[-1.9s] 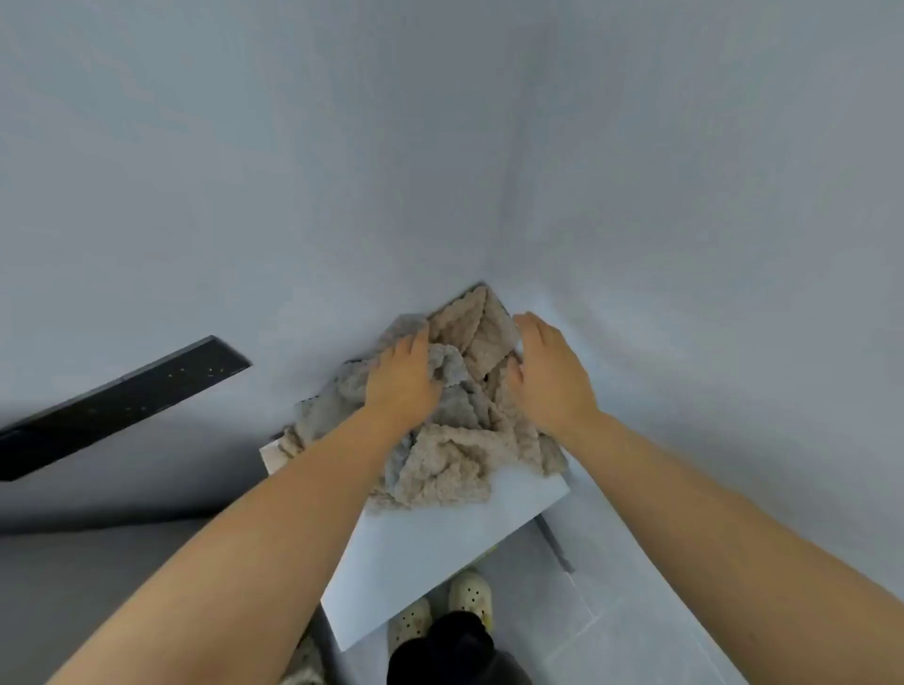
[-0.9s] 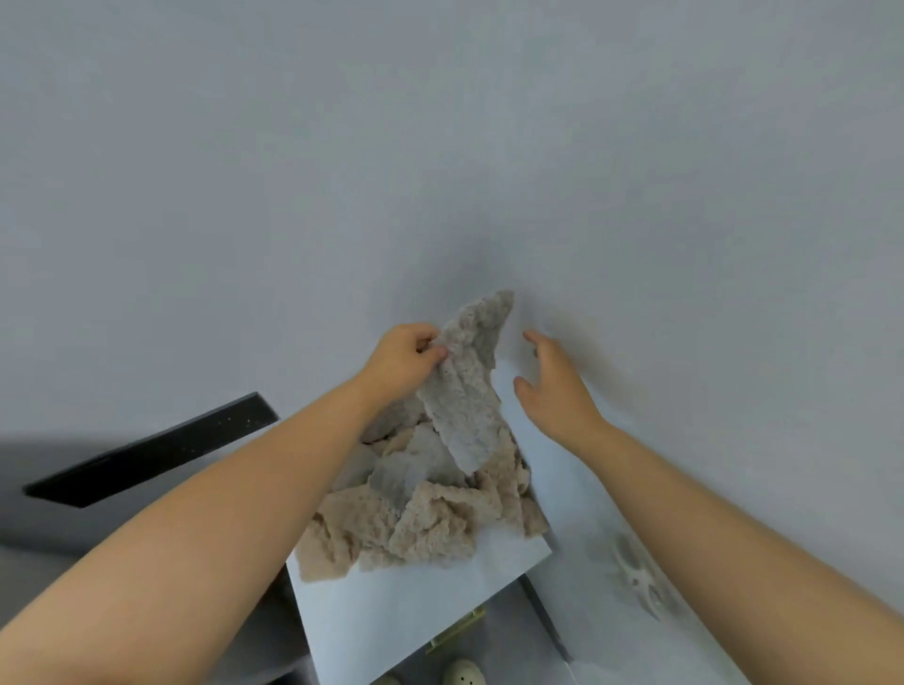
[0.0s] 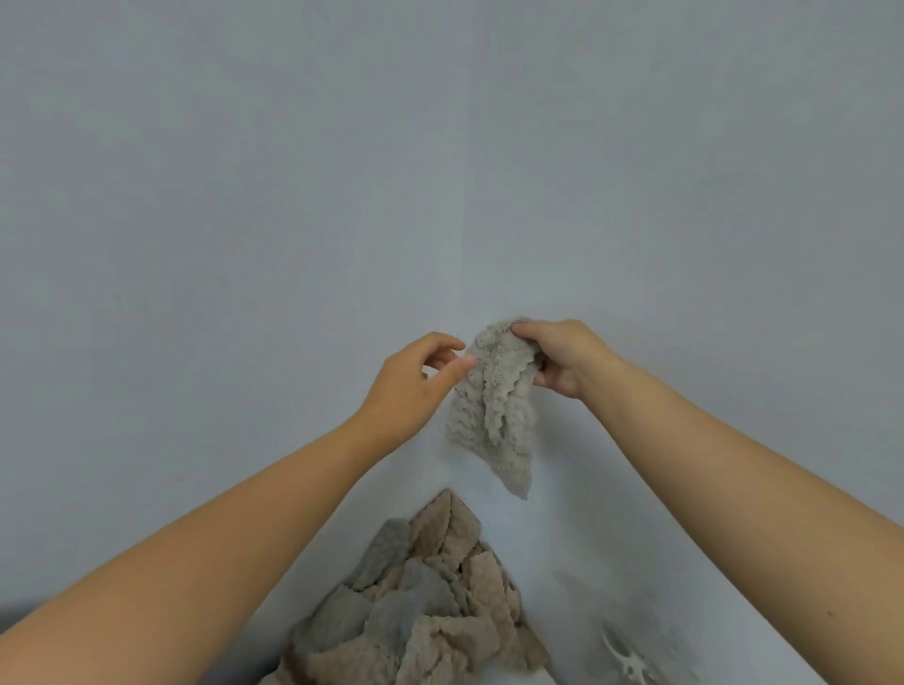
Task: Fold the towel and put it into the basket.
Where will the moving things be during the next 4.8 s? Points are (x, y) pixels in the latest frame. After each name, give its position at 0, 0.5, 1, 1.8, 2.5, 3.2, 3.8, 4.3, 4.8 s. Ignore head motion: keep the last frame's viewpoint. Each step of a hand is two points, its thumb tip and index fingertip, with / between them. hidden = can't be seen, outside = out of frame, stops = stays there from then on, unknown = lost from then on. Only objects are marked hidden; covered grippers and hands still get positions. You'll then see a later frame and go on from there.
light grey textured towel: (497, 400) (477, 383) (467, 427) (508, 420) (552, 470) (505, 417) (493, 413) (474, 393) (472, 387)
left hand: (469, 356)/(469, 346) (449, 363)/(461, 370) (476, 320)/(484, 335) (471, 293)/(480, 300) (504, 397)/(512, 400) (451, 352)/(464, 344) (421, 328)/(437, 328) (451, 368)/(445, 334) (448, 333)/(451, 316)
right hand: (509, 332)/(507, 337) (548, 328)/(535, 329) (544, 356)/(543, 341) (569, 337)/(557, 347) (577, 368)/(619, 371) (552, 348)/(562, 329) (548, 322)/(528, 321) (525, 356)/(521, 323) (511, 347)/(499, 354)

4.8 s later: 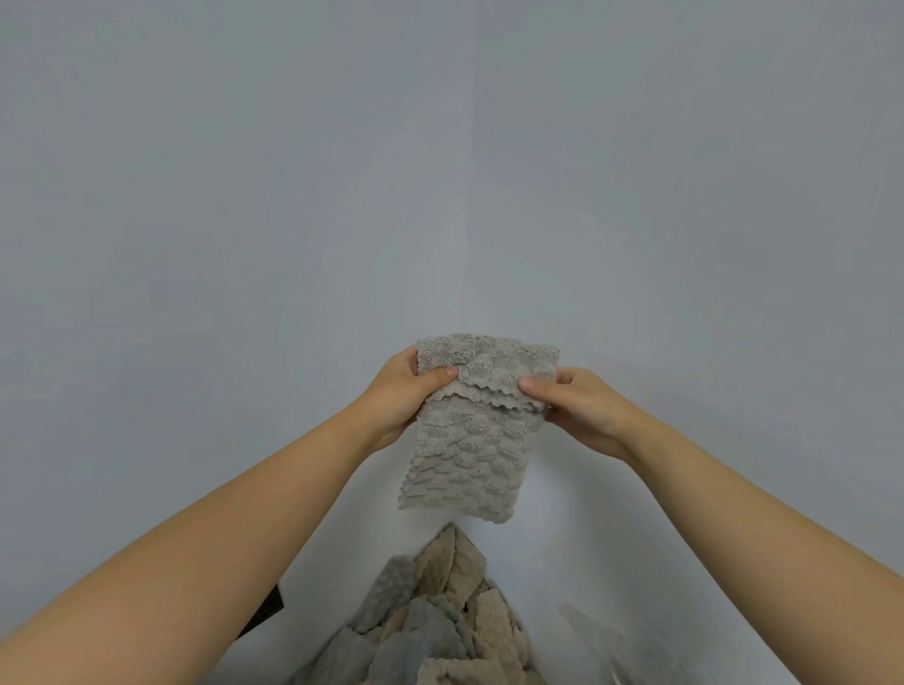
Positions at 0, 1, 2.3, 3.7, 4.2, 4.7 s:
light grey textured towel: (480, 421) (508, 425) (515, 394) (516, 365) (520, 396) (519, 385)
left hand: (456, 369)/(459, 353) (465, 375)/(475, 360) (490, 362)/(495, 346) (455, 383)/(478, 357) (481, 397)/(471, 357) (493, 393)/(480, 376)
right hand: (516, 382)/(505, 388) (550, 391)/(532, 372) (566, 337)/(532, 340) (581, 384)/(554, 352) (566, 403)/(549, 367) (560, 376)/(555, 366)

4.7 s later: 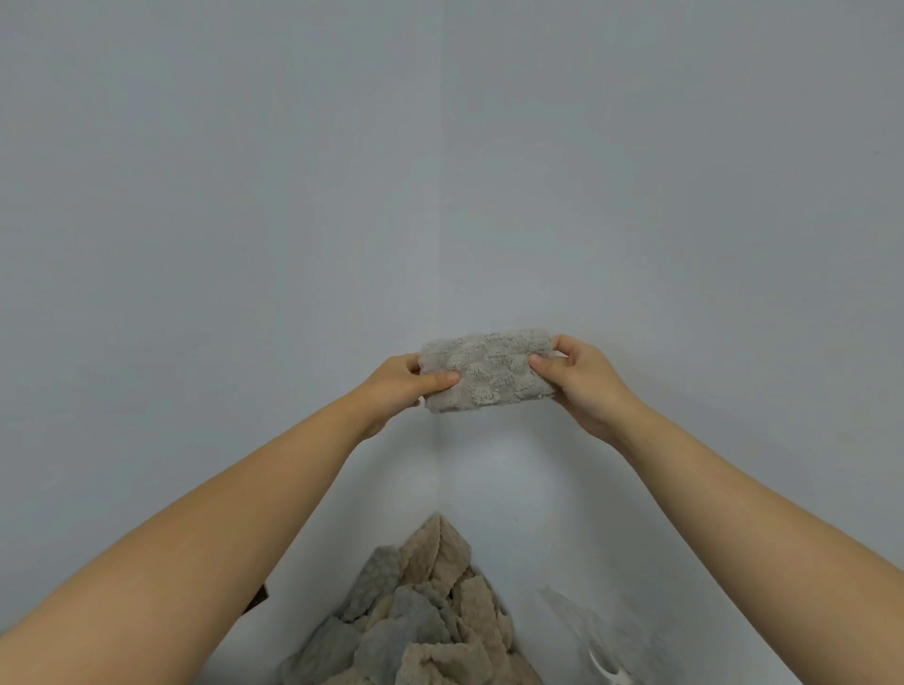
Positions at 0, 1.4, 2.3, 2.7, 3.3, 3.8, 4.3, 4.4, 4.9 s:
light grey textured towel: (487, 370) (494, 364) (675, 440) outside outside outside hidden hidden hidden
left hand: (461, 378)/(451, 363) (476, 368)/(469, 353) (648, 456)/(616, 427) outside/(872, 526) outside outside unknown
right hand: (527, 360)/(522, 350) (521, 362)/(523, 351) (752, 450)/(761, 432) outside outside outside unknown

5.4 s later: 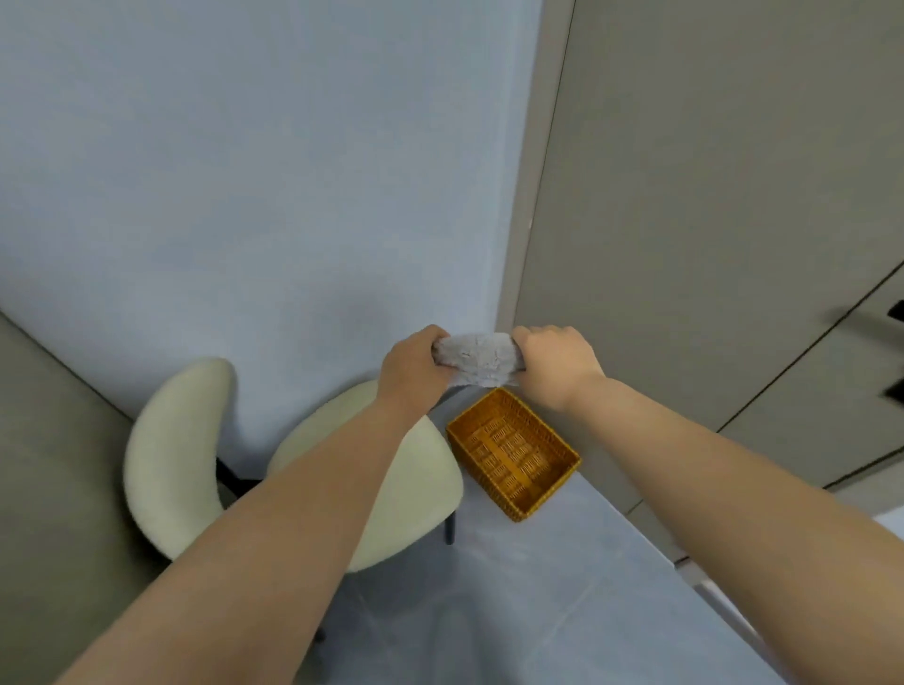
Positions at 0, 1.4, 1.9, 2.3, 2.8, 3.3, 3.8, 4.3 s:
light grey textured towel: (479, 357) (501, 406) (493, 420) (480, 435) stops
orange wicker basket: (513, 452) (513, 452) (513, 452) (510, 454) (510, 452) (510, 452) (511, 453) (505, 392)
left hand: (448, 364)/(449, 351) (482, 406)/(480, 409) (479, 423)/(476, 425) (471, 449)/(469, 443) (469, 448)/(467, 443) (468, 449)/(467, 445) (478, 459)/(477, 456) (465, 399)/(466, 398)
right hand: (521, 363)/(521, 351) (508, 401)/(510, 407) (502, 422)/(502, 420) (489, 430)/(487, 428) (469, 437)/(466, 426) (476, 458)/(465, 445) (494, 443)/(490, 431) (506, 376)/(502, 352)

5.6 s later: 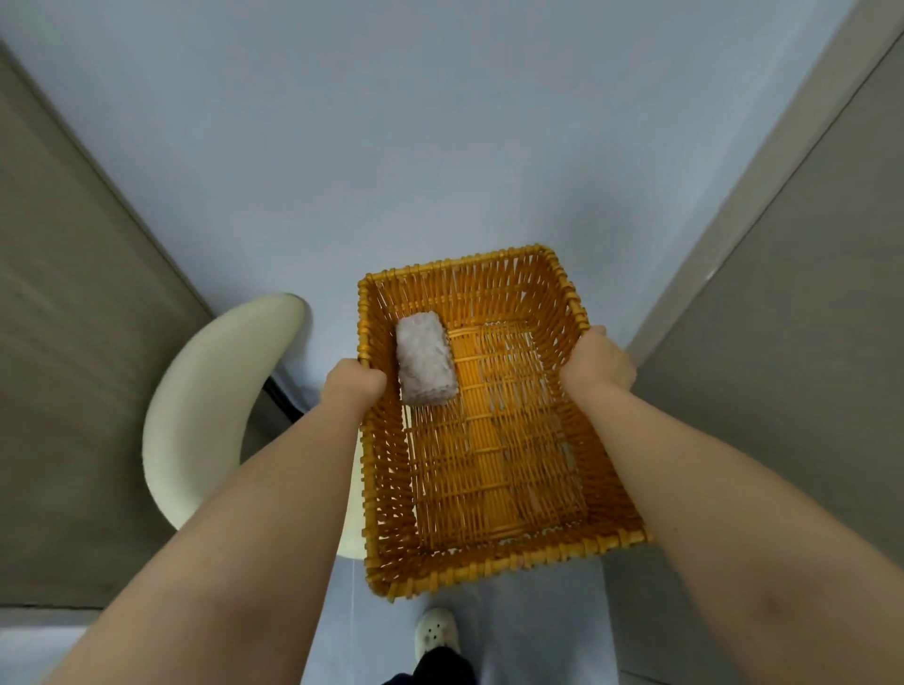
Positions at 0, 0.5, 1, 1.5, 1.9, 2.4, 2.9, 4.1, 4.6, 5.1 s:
orange wicker basket: (492, 424) (455, 573) outside outside outside outside outside outside outside outside
left hand: (376, 381)/(378, 384) (294, 517)/(295, 516) outside outside outside outside outside outside outside outside
right hand: (578, 354)/(591, 346) (544, 434)/(563, 419) (386, 553)/(416, 509) outside outside outside outside outside outside outside

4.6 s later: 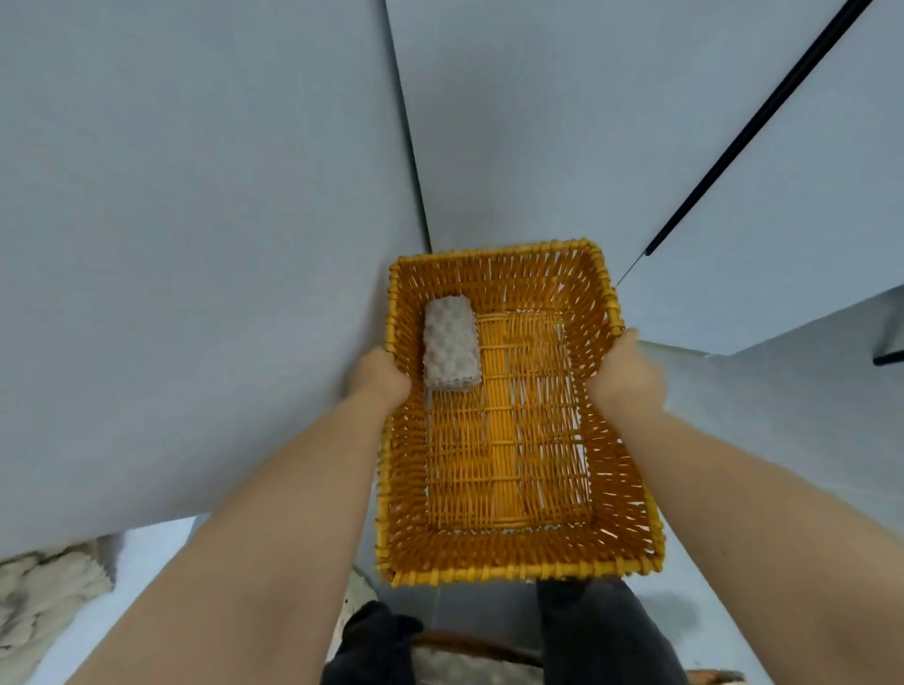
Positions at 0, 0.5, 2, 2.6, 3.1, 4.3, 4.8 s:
orange wicker basket: (508, 417) (490, 464) (473, 453) (467, 497) (467, 497) hidden hidden
left hand: (408, 371)/(403, 367) (427, 424)/(421, 418) (426, 412)/(427, 385) (422, 415)/(423, 403) (385, 411)/(382, 376) outside outside
right hand: (608, 375)/(624, 348) (556, 437)/(567, 424) (528, 436)/(546, 415) (483, 411)/(487, 380) (459, 390)/(458, 348) (40, 590)/outside (30, 550)/outside

